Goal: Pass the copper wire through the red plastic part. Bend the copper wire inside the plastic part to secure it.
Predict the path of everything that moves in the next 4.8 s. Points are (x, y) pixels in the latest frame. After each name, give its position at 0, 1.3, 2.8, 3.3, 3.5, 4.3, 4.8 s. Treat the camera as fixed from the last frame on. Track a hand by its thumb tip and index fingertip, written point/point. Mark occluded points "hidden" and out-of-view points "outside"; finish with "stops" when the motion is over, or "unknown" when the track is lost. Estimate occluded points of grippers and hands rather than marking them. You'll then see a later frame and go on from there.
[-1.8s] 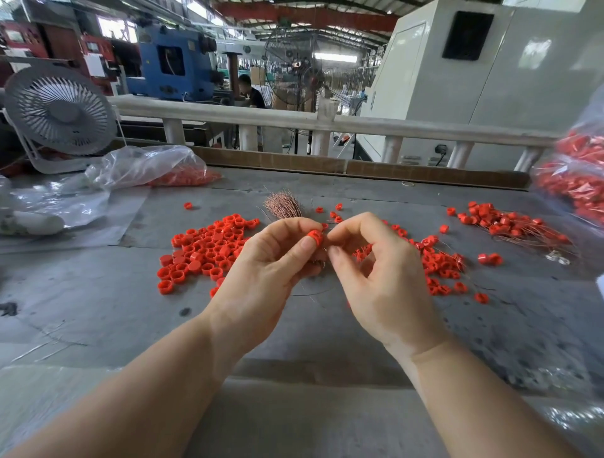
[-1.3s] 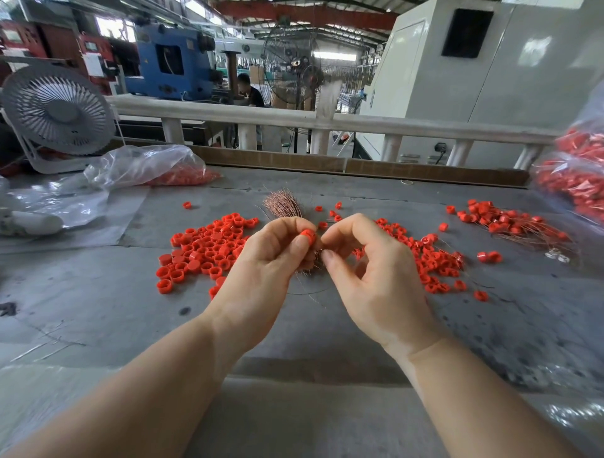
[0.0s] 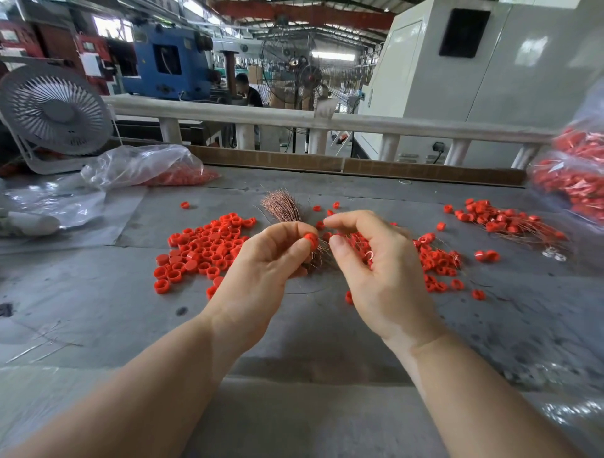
red plastic cap: (311, 241) (320, 245) (330, 243) (326, 248) (325, 250) (314, 238) (313, 244)
left hand: (312, 238)/(325, 236) (324, 259)/(336, 253) (338, 259)/(335, 236) (334, 261)/(337, 241) (336, 264)/(339, 244) (321, 246)/(322, 233) (319, 252)/(324, 241)
right hand: (330, 234)/(319, 223) (315, 240)/(319, 265) (332, 235)/(316, 250) (322, 235)/(307, 260) (321, 235)/(322, 265) (324, 240)/(314, 249) (318, 244)/(301, 247)

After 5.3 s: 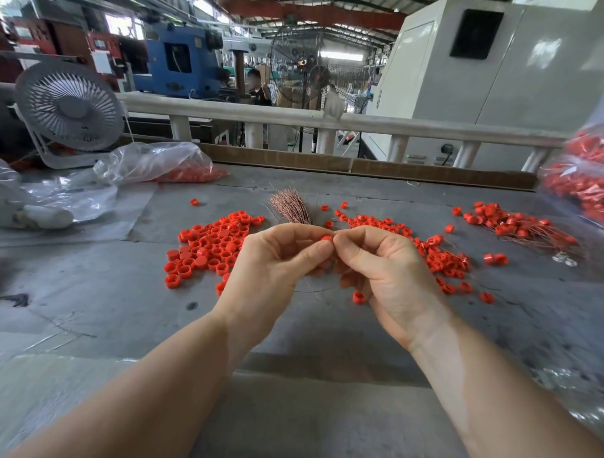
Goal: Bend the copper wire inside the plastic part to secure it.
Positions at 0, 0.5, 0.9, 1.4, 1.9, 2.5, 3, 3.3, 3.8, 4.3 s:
left hand: (334, 246)/(340, 235) (339, 248)/(347, 235) (334, 246)/(340, 249) (317, 263)/(339, 262) (329, 237)/(342, 250) (334, 241)/(324, 233) (336, 241)/(335, 227) (337, 242)/(334, 237) (332, 241)/(338, 223) (334, 250)/(338, 222)
right hand: (335, 240)/(322, 246) (332, 239)/(323, 243) (312, 245)/(299, 245) (306, 255)/(299, 256) (316, 253)/(311, 234) (333, 235)/(316, 226) (328, 233)/(329, 227) (328, 238)/(330, 237) (332, 235)/(329, 226) (326, 237)/(333, 227)

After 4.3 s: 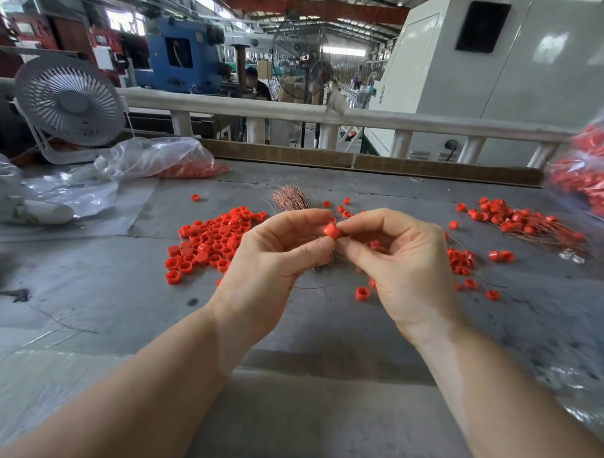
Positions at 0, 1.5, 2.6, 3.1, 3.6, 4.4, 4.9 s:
red plastic cap: (331, 230) (332, 240) hidden hidden hidden (344, 247) (344, 248)
left hand: (334, 250)/(339, 221) (326, 248)/(341, 235) (340, 254)/(342, 231) (346, 258)/(345, 238) (334, 250)/(345, 235) (352, 259)/(352, 245) (356, 260)/(350, 247)
right hand: (326, 236)/(333, 226) (342, 229)/(349, 224) (328, 232)/(335, 271) (335, 231)/(330, 268) (332, 226)/(329, 265) (344, 216)/(339, 263) (347, 219)/(335, 264)

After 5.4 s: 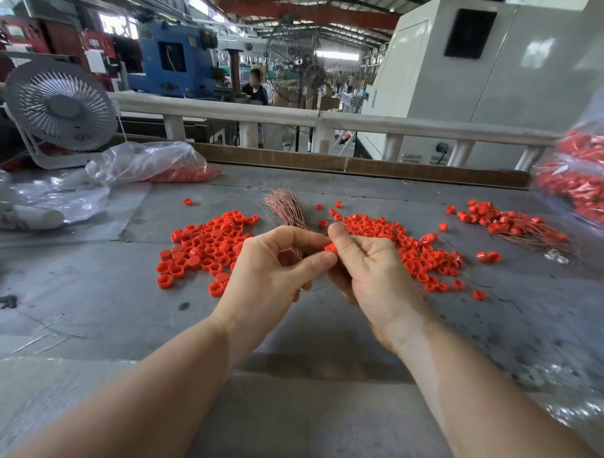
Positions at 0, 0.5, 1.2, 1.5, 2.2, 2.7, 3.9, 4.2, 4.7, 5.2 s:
red plastic cap: (330, 249) (315, 235) (291, 232) (295, 238) (391, 238) (470, 238) stops
left hand: (339, 258)/(336, 251) (319, 242)/(323, 237) (289, 229)/(294, 233) (292, 235)/(295, 243) (296, 253)/(301, 248) (281, 243)/(285, 240) (267, 256)/(265, 255) (270, 255)/(270, 252) (287, 255)/(287, 250) (293, 259)/(293, 253)
right hand: (330, 221)/(323, 273) (324, 233)/(320, 263) (350, 234)/(348, 247) (364, 237)/(356, 244) (447, 240)/(462, 221) (401, 245)/(408, 220) (369, 252)/(358, 249) (379, 250)/(365, 247) (352, 245)/(346, 243) (377, 245)/(370, 236)

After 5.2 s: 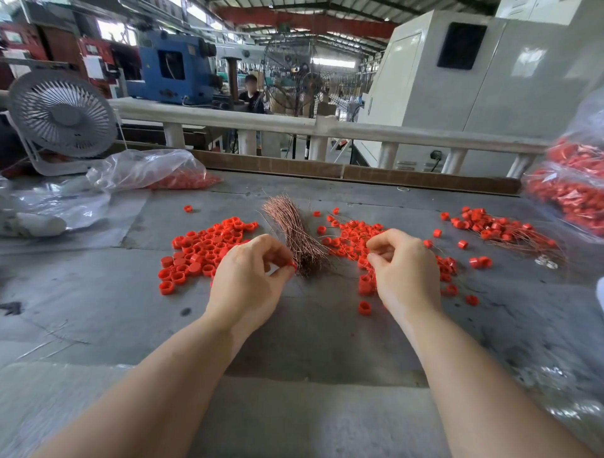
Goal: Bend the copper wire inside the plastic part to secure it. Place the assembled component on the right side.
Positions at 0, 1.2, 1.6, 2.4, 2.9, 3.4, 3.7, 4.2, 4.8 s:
red plastic cap: (292, 265) (289, 257) (323, 270) (318, 275) (310, 258) (312, 250) stops
thin copper wire: hidden (395, 217) (332, 240) (366, 226) (346, 228) (334, 241) (333, 242) (326, 249) (325, 253)
left hand: (291, 265)/(292, 259) (291, 255)/(296, 249) (322, 272)/(331, 262) (320, 274)/(328, 269) (308, 260)/(315, 247) (306, 260)/(320, 244) (308, 258)/(318, 242) (311, 262)/(320, 238) (312, 265)/(322, 239)
right hand: (373, 251)/(366, 243) (420, 214)/(428, 212) (341, 235)/(347, 233) (395, 215)/(398, 212) (354, 229)/(349, 229) (341, 240)/(335, 240) (340, 242)/(334, 243) (330, 248)/(325, 250) (327, 253)/(325, 259)

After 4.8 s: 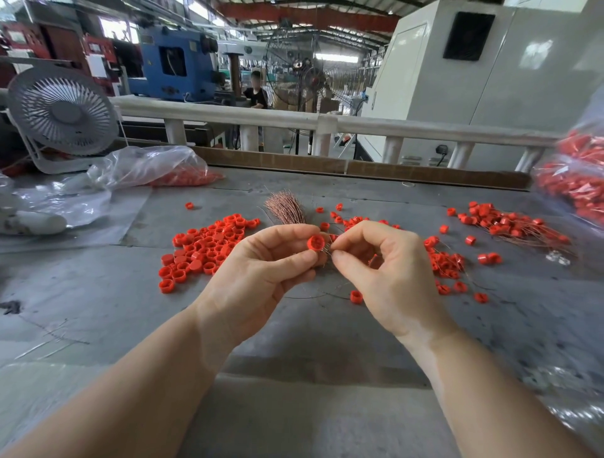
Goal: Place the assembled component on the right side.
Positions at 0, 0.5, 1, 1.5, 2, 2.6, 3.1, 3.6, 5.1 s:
thin copper wire: (328, 249) (330, 249) (333, 246) (329, 241) (328, 246) (330, 245) (331, 244) (374, 315) (383, 316)
left hand: (315, 262)/(325, 235) (314, 263)/(327, 235) (303, 241)/(320, 226) (307, 247)/(323, 226) (304, 242)/(320, 223) (307, 247)/(323, 226) (309, 251)/(325, 226) (311, 251)/(325, 230) (313, 252)/(327, 229)
right hand: (331, 249)/(328, 256) (335, 253)/(330, 258) (343, 248)/(335, 251) (330, 238)/(329, 249) (321, 249)/(324, 261) stops

